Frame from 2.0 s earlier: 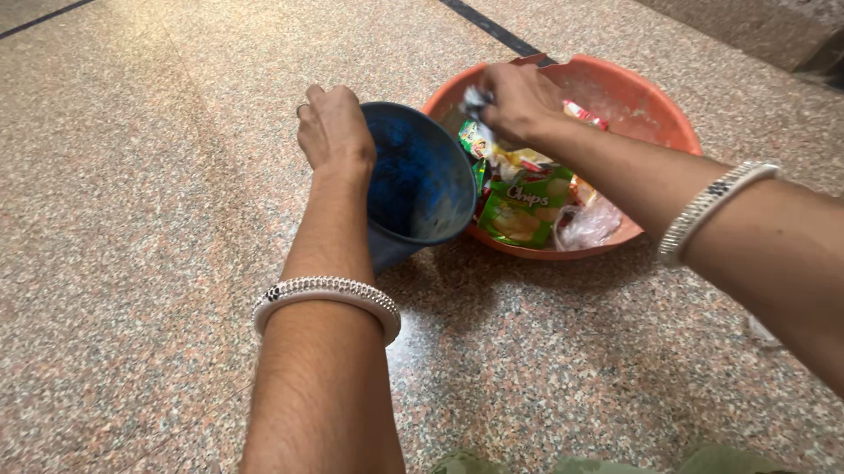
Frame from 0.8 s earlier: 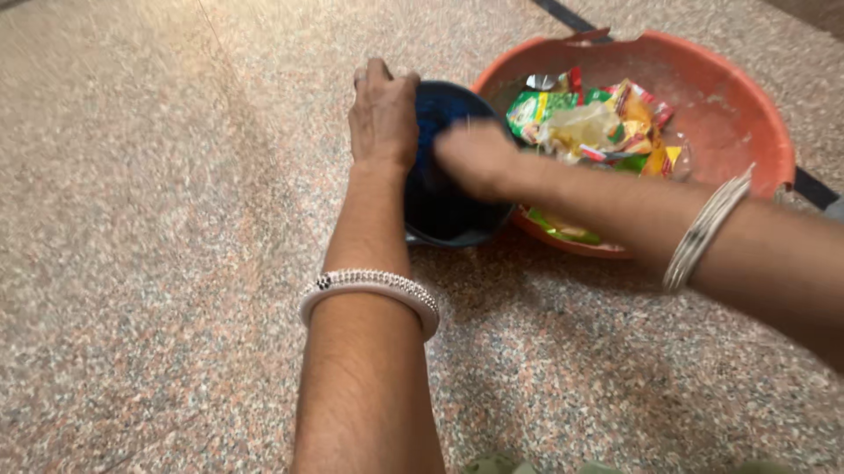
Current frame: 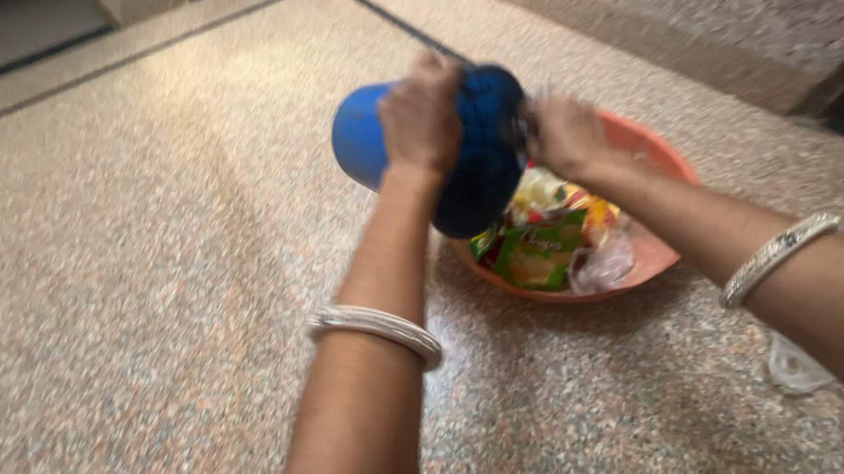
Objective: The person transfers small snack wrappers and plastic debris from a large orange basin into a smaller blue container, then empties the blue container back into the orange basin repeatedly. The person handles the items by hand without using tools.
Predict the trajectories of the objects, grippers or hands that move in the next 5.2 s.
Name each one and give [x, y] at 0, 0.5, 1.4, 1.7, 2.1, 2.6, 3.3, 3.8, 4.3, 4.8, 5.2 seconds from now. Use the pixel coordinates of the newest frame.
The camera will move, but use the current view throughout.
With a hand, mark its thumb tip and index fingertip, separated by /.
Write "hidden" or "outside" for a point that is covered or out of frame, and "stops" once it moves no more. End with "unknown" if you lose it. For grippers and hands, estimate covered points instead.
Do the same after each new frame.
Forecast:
blue plastic bin: [435, 145] [460, 52] [453, 120] [453, 122] [449, 103] [475, 115] [454, 153] [431, 198] [440, 198] [428, 191] [438, 148]
small crumpled paper wad: [525, 129] [589, 159] [479, 187] [499, 135] [433, 161] hidden hidden [450, 243] hidden hidden hidden
left hand: [437, 90]/[451, 78] [575, 106]/[563, 108] [457, 78]/[485, 47] [431, 88]/[452, 45] [398, 67]/[401, 30] [404, 89]/[413, 52] [437, 100]/[456, 77] [412, 115]/[412, 110] [419, 117]/[418, 111] [408, 115]/[416, 103] [422, 98]/[418, 68]
right hand: [529, 135]/[520, 121] [591, 132]/[581, 131] [483, 193]/[487, 184] [487, 154]/[489, 153] [442, 161]/[431, 158] [407, 158]/[402, 153] [424, 198]/[417, 186] [444, 244]/[419, 237] [473, 284]/[458, 246] [461, 264]/[453, 240] [414, 203]/[414, 180]

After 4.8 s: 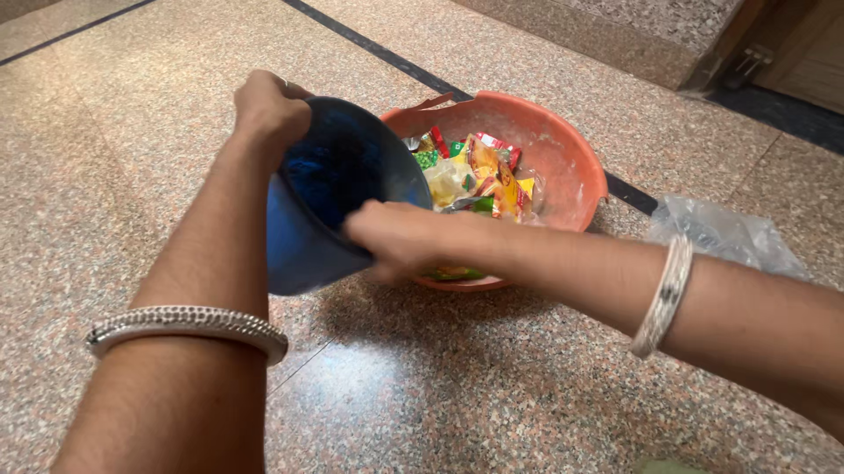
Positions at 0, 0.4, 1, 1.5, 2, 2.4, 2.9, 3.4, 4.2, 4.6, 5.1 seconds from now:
blue plastic bin: [336, 195] [336, 150] [336, 176] [346, 164] [321, 164] [332, 159] [323, 179] [371, 175] [368, 168] [369, 183] [366, 176]
small crumpled paper wad: hidden hidden [373, 209] [383, 160] [371, 190] [320, 172] hidden hidden hidden hidden hidden
left hand: [301, 117]/[310, 104] [308, 99]/[301, 66] [319, 131]/[335, 93] [327, 121]/[345, 79] [316, 118]/[338, 81] [305, 95]/[307, 75] [290, 94]/[303, 77] [317, 107]/[337, 76] [316, 94]/[344, 64] [334, 108]/[351, 85] [353, 106]/[378, 85]
right hand: [373, 268]/[363, 244] [316, 210]/[315, 186] [381, 228]/[368, 212] [404, 189]/[400, 189] [373, 220]/[366, 198] [320, 173]/[298, 153] [371, 213]/[367, 203] [316, 123]/[293, 126] [287, 196]/[277, 202] [282, 171]/[270, 173] [324, 175]/[320, 173]

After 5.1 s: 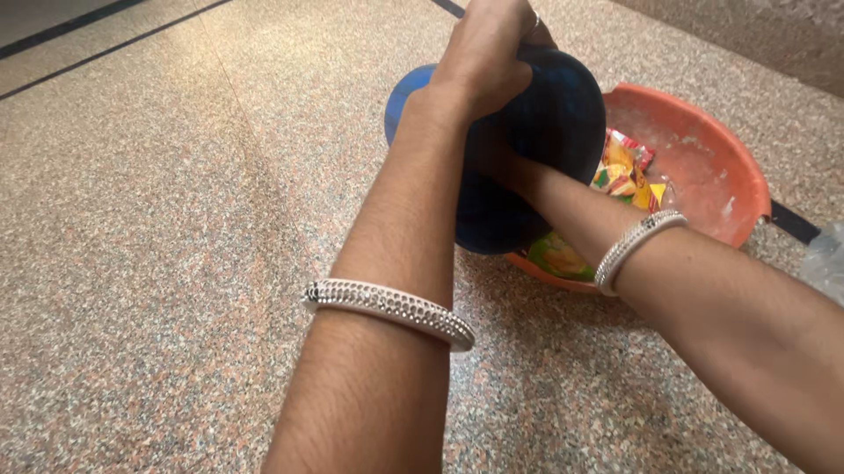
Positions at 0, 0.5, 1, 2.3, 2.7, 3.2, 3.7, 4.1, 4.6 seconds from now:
blue plastic bin: [508, 145] [485, 129] [502, 111] [561, 77] [500, 37] [543, 18] [525, 19] [498, 49] [398, 171]
small crumpled paper wad: hidden hidden hidden hidden [585, 150] [651, 136] [673, 165] stops
left hand: [513, 69]/[545, 49] [526, 71]/[556, 51] [568, 59]/[600, 39] [581, 19]/outside [576, 45]/[606, 33] [656, 40]/[673, 37] [652, 22]/[658, 19] [559, 20]/outside [331, 162]/[324, 139]
right hand: [448, 141]/[443, 139] [453, 145]/[440, 142] [479, 135]/[466, 126] [500, 126]/[490, 103] [596, 174]/[582, 166] [622, 116]/[626, 71] [641, 111]/[677, 75] [593, 104]/[591, 77] [469, 161]/[457, 145]

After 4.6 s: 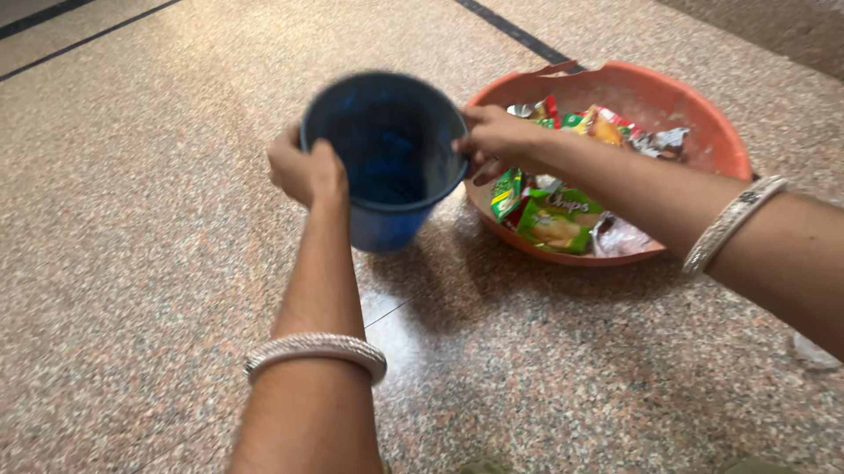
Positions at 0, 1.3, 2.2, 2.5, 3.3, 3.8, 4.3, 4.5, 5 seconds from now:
blue plastic bin: [385, 158] [369, 193] stops
large crumpled newspaper piece: hidden hidden hidden hidden [548, 175] [544, 186] [567, 97] [570, 71] [549, 88]
left hand: [319, 149]/[311, 127] [482, 151]/[482, 103] [503, 128]/[495, 105] [525, 135]/[523, 119] [527, 177]/[531, 160] [526, 166]/[525, 149] [543, 146]/[521, 89] [533, 131]/[511, 67] [566, 146]/[527, 28]
right hand: [456, 148]/[445, 131] [536, 262]/[530, 232] [592, 129]/[575, 134] [536, 138]/[528, 136] [572, 173]/[544, 173] [557, 176]/[546, 169] [600, 75]/[600, 64] [623, 51]/[625, 37] [576, 71]/[583, 60]

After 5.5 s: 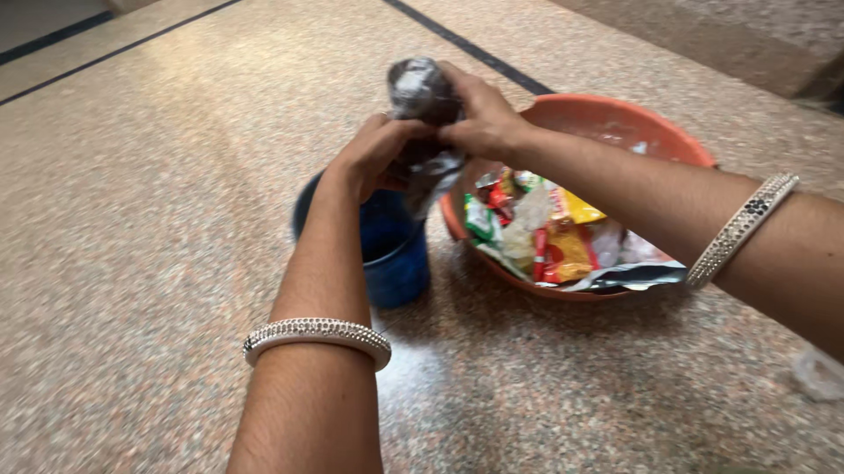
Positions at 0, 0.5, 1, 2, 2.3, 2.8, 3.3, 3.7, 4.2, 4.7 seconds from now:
blue plastic bin: [380, 240] [380, 240] [400, 253] [497, 110] [503, 108] [505, 98] [522, 126] [502, 117] [505, 79] [499, 83]
large crumpled newspaper piece: [425, 125] [432, 151] [402, 176] [623, 47] [538, 72] [531, 58] [548, 44] [590, 85] [608, 112] [613, 99]
left hand: [426, 132]/[424, 130] [430, 214]/[396, 182] [370, 180]/[363, 174] [457, 32]/[452, 43] [466, 27]/[460, 38] [485, 12]/[467, 31] [510, 11]/[478, 24] [493, 5]/[465, 26] outside/[426, 22] [433, 9]/[420, 39]
right hand: [443, 133]/[431, 66] [457, 149]/[424, 102] [420, 173]/[399, 122] [635, 80]/[629, 22] [576, 102]/[555, 41] [554, 78]/[541, 23] [563, 31]/[560, 6] [582, 62]/[586, 41] [618, 81]/[596, 89] [624, 62]/[609, 70]

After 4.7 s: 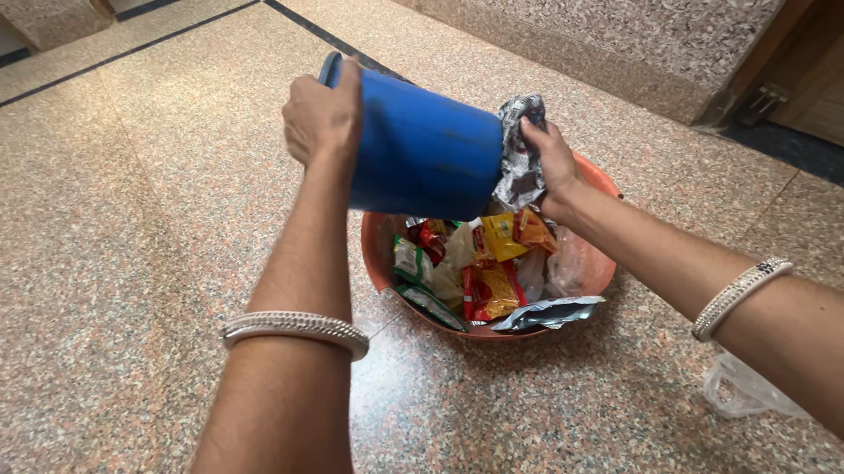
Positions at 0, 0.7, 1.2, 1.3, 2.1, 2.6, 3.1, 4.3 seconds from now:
blue plastic bin: [409, 142] [410, 127] [405, 107] [415, 101] [433, 176] [426, 154] [454, 146] [455, 133]
large crumpled newspaper piece: [520, 151] [514, 175] [505, 147] [509, 164] [498, 143] [490, 123] [512, 99] [538, 77]
left hand: [344, 74]/[334, 101] [320, 68]/[328, 99] [303, 93]/[327, 118] [301, 86]/[322, 114] [426, 80]/[393, 92] [439, 95]/[440, 81] [458, 49]/[411, 81] [380, 21]/[354, 82]
right hand: [524, 119]/[514, 126] [519, 140]/[517, 142] [506, 160]/[542, 124] [520, 169]/[544, 128] [506, 148]/[490, 107] [486, 139]/[494, 83] [522, 107]/[521, 52] [541, 79]/[553, 27]

